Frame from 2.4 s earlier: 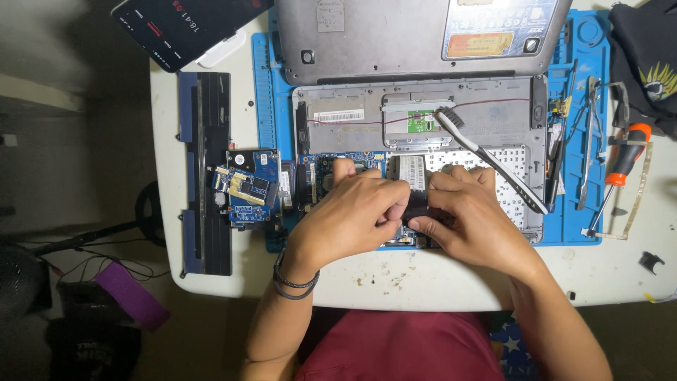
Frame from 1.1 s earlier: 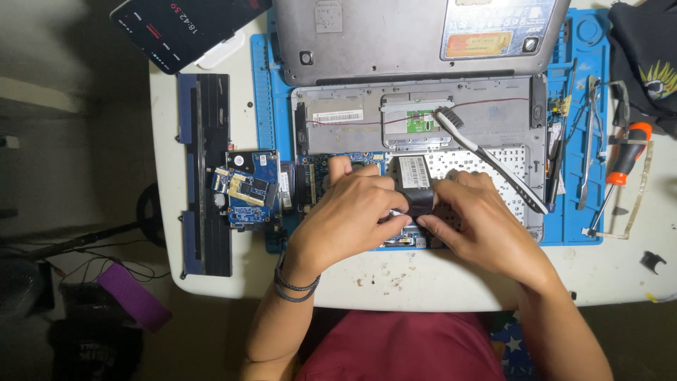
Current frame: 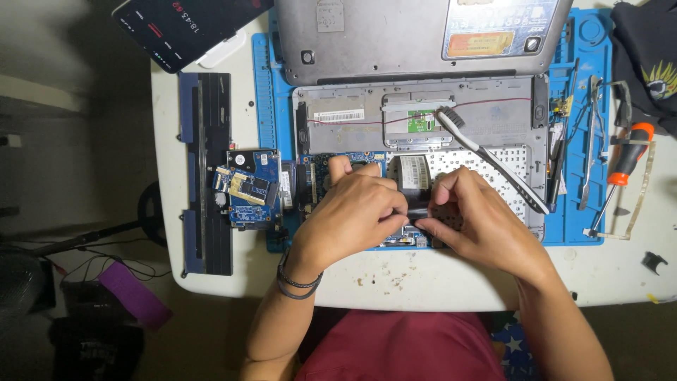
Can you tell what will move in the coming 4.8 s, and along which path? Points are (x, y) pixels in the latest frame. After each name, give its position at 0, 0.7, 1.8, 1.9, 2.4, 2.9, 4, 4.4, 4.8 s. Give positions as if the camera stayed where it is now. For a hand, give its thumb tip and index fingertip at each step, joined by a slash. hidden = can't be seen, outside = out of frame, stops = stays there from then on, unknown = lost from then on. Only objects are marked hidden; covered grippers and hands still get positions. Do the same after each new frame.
left hand: (395, 215)/(390, 227) (398, 218)/(393, 230) (395, 220)/(378, 241) (393, 220)/(376, 241) (393, 222)/(384, 236) (395, 225)/(389, 233) (394, 222)/(383, 236) stops
right hand: (426, 228)/(442, 204) (426, 224)/(429, 200) (426, 226)/(425, 199) (425, 225)/(424, 196) (422, 222)/(415, 197) (421, 224)/(419, 204) (419, 226)/(419, 205) (428, 229)/(427, 209) (428, 227)/(426, 205)

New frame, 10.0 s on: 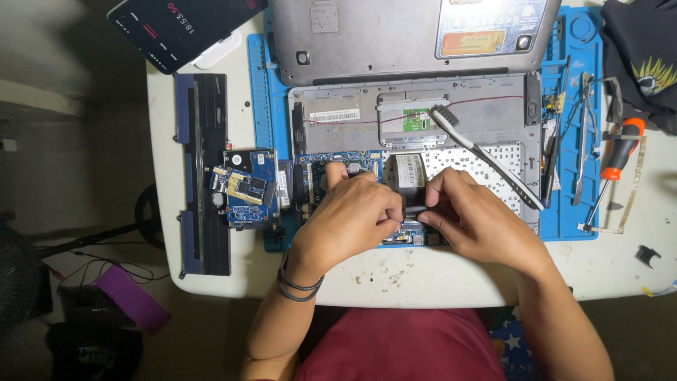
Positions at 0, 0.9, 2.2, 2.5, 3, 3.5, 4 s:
right hand: (423, 218)/(431, 202) (417, 225)/(421, 200) (413, 228)/(417, 206) (413, 223)/(413, 206) (413, 226)/(416, 202) (411, 226)/(412, 207) (428, 223)/(427, 199)

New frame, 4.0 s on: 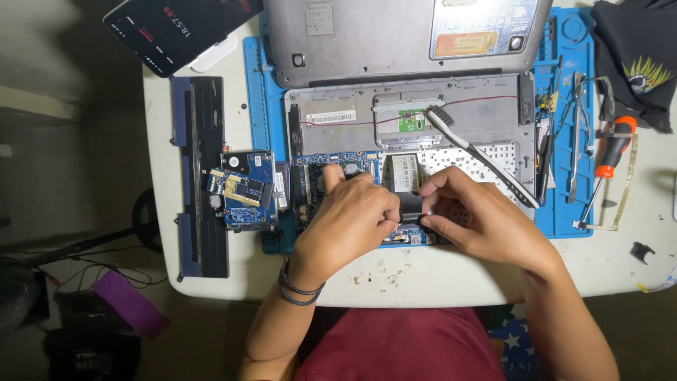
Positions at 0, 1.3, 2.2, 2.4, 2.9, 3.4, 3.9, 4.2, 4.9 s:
right hand: (424, 222)/(423, 199) (419, 222)/(415, 199) (420, 222)/(415, 193) (420, 224)/(414, 195) (414, 218)/(404, 194) (433, 222)/(424, 188) (426, 222)/(420, 198) (428, 221)/(424, 197) (424, 225)/(418, 195)

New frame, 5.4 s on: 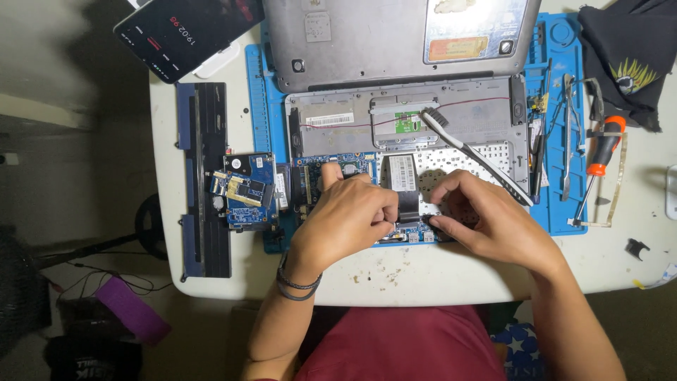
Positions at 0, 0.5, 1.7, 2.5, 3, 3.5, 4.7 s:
right hand: (435, 225)/(434, 199) (426, 233)/(423, 227) (424, 231)/(422, 227) (424, 227)/(420, 227) (426, 225)/(424, 227) (425, 224)/(423, 226) (422, 224)/(420, 217)

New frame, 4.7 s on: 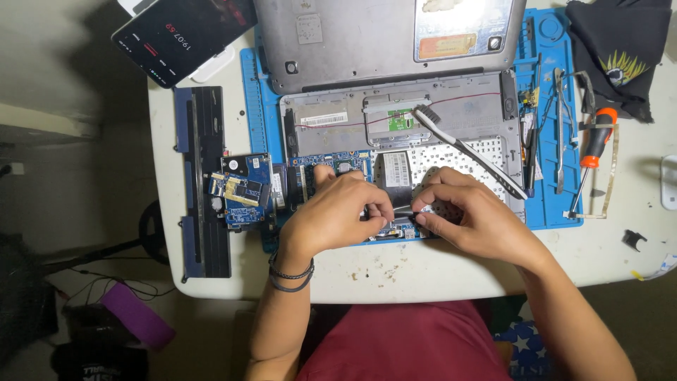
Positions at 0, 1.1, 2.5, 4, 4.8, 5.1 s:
left hand: (378, 220)/(377, 229) (381, 218)/(379, 229) (352, 175)/(364, 178) (368, 192)/(382, 192) (408, 185)/(418, 180) (404, 197)/(431, 204)
right hand: (415, 218)/(414, 212) (410, 210)/(414, 212) (408, 206)/(404, 180) (397, 187)/(392, 167) (442, 152)/(425, 143) (445, 155)/(427, 151)

